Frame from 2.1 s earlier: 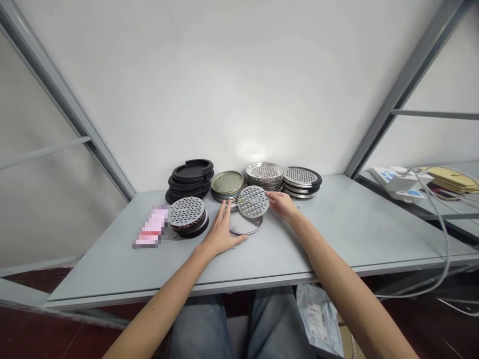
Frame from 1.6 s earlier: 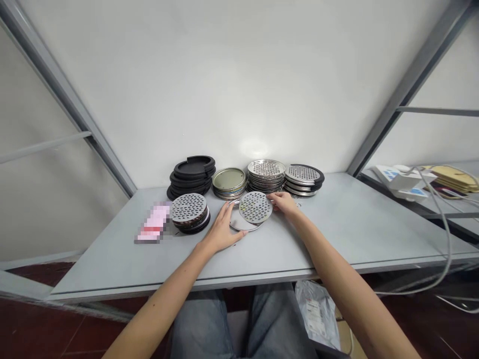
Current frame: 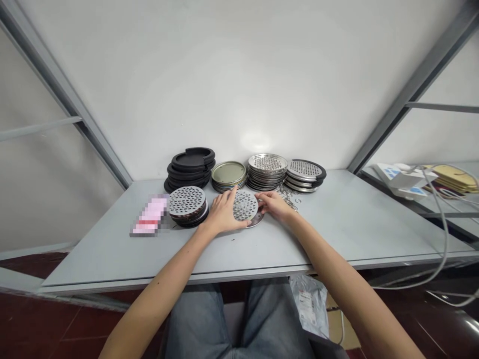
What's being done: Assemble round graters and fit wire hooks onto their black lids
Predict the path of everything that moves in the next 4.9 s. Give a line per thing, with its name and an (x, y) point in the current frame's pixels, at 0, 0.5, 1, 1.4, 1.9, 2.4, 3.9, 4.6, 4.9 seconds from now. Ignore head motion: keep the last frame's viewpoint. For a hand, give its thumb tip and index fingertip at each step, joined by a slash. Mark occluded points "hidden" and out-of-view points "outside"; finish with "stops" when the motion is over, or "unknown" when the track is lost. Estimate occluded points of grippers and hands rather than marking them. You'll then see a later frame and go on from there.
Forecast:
left hand: (249, 223)/(238, 185) (249, 227)/(243, 197) (252, 225)/(243, 197) (251, 224)/(242, 197) (252, 224)/(243, 196) (253, 220)/(243, 196) (253, 221)/(245, 195) (244, 224)/(234, 192) (243, 228)/(235, 196)

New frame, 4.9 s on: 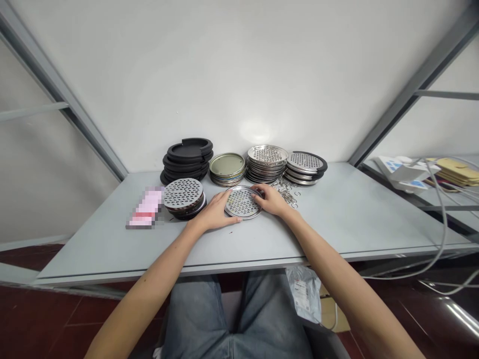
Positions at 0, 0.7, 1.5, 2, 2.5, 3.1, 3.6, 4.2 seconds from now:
left hand: (241, 221)/(233, 189) (240, 222)/(241, 204) (236, 215)/(231, 209) (232, 212)/(231, 207) (235, 208)/(230, 207) (245, 215)/(233, 201) (244, 216)/(230, 203) (244, 218)/(228, 205)
right hand: (253, 195)/(250, 189) (256, 193)/(252, 193) (257, 194)/(252, 190) (262, 196)/(255, 191) (263, 199)/(254, 189) (262, 196)/(253, 191) stops

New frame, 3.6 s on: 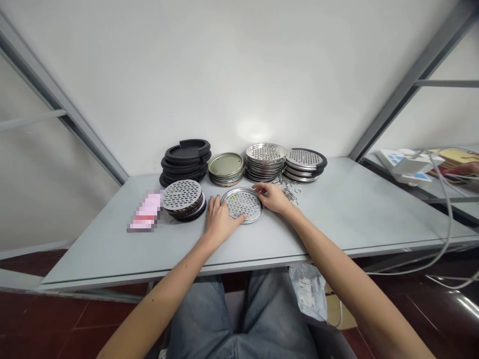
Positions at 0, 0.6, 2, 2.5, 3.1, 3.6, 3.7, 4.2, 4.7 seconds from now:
left hand: (244, 216)/(230, 203) (244, 217)/(228, 205) (246, 219)/(231, 211) (236, 207)/(231, 199) (240, 213)/(231, 205) (245, 216)/(234, 205) (245, 216)/(233, 206) (251, 227)/(242, 191) (244, 223)/(238, 190)

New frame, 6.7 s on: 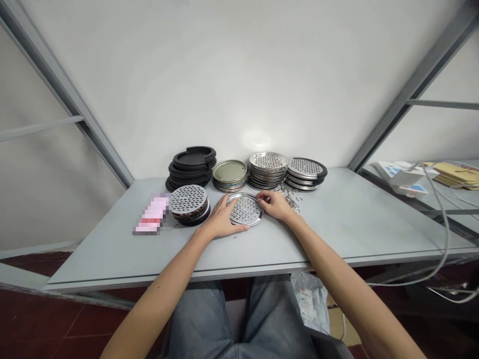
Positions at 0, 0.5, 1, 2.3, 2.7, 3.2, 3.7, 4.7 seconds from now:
rimmed perforated metal grater cover: (269, 161) (269, 161) (269, 161) (267, 159) (266, 159) (267, 153) (267, 163) (267, 184)
left hand: (247, 231)/(238, 199) (247, 227)/(237, 199) (246, 227)/(240, 201) (245, 225)/(239, 202) (245, 226)/(239, 200) (245, 225)/(239, 201) (243, 218)/(236, 195) (170, 234)/(174, 229)
right hand: (260, 200)/(255, 200) (260, 200)/(255, 199) (260, 200)/(255, 199) (269, 169)/(266, 170) (270, 164)/(265, 166) (274, 159)/(269, 160) unknown

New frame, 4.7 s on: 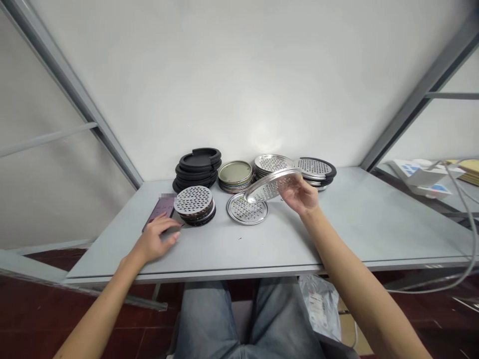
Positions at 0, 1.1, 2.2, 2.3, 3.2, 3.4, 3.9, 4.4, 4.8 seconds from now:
rimmed perforated metal grater cover: (272, 184) (257, 195) (249, 205) (249, 205) (249, 208) stops
left hand: (177, 234)/(180, 229) (254, 223)/(239, 184) (249, 226)/(234, 192) (249, 226)/(235, 192) (249, 229)/(236, 197) (250, 229)/(236, 197) (250, 228)/(238, 201) stops
right hand: (298, 174)/(289, 176) (274, 179)/(270, 182) (257, 194)/(255, 194) (256, 195)/(256, 197) (255, 200)/(257, 202) stops

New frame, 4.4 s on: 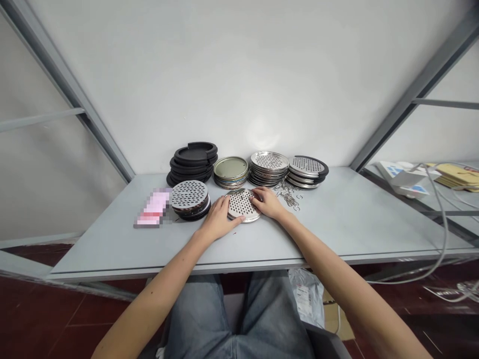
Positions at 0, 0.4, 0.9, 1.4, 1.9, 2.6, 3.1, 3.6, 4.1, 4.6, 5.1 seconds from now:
rimmed perforated metal grater cover: (242, 204) (245, 206) (247, 198) (248, 195) (249, 192) (247, 194) (247, 199) (243, 200) (245, 200) (242, 194) (250, 203)
left hand: (243, 218)/(233, 196) (244, 221)/(235, 194) (239, 208)/(224, 183) (234, 202)/(233, 200) (236, 203)/(234, 204) (232, 204)/(235, 195) (232, 206)/(238, 196) (234, 207)/(239, 196) (234, 207)/(239, 196) (232, 201)/(225, 184) (247, 225)/(238, 196)
right hand: (250, 198)/(250, 195) (253, 196)/(252, 197) (260, 187)/(257, 179) (264, 185)/(261, 177) (266, 182)/(260, 180) (258, 196)/(257, 180) (256, 203)/(254, 192) (250, 208)/(249, 198) (257, 199)/(252, 192) (259, 196)/(257, 194) (260, 193)/(264, 202)

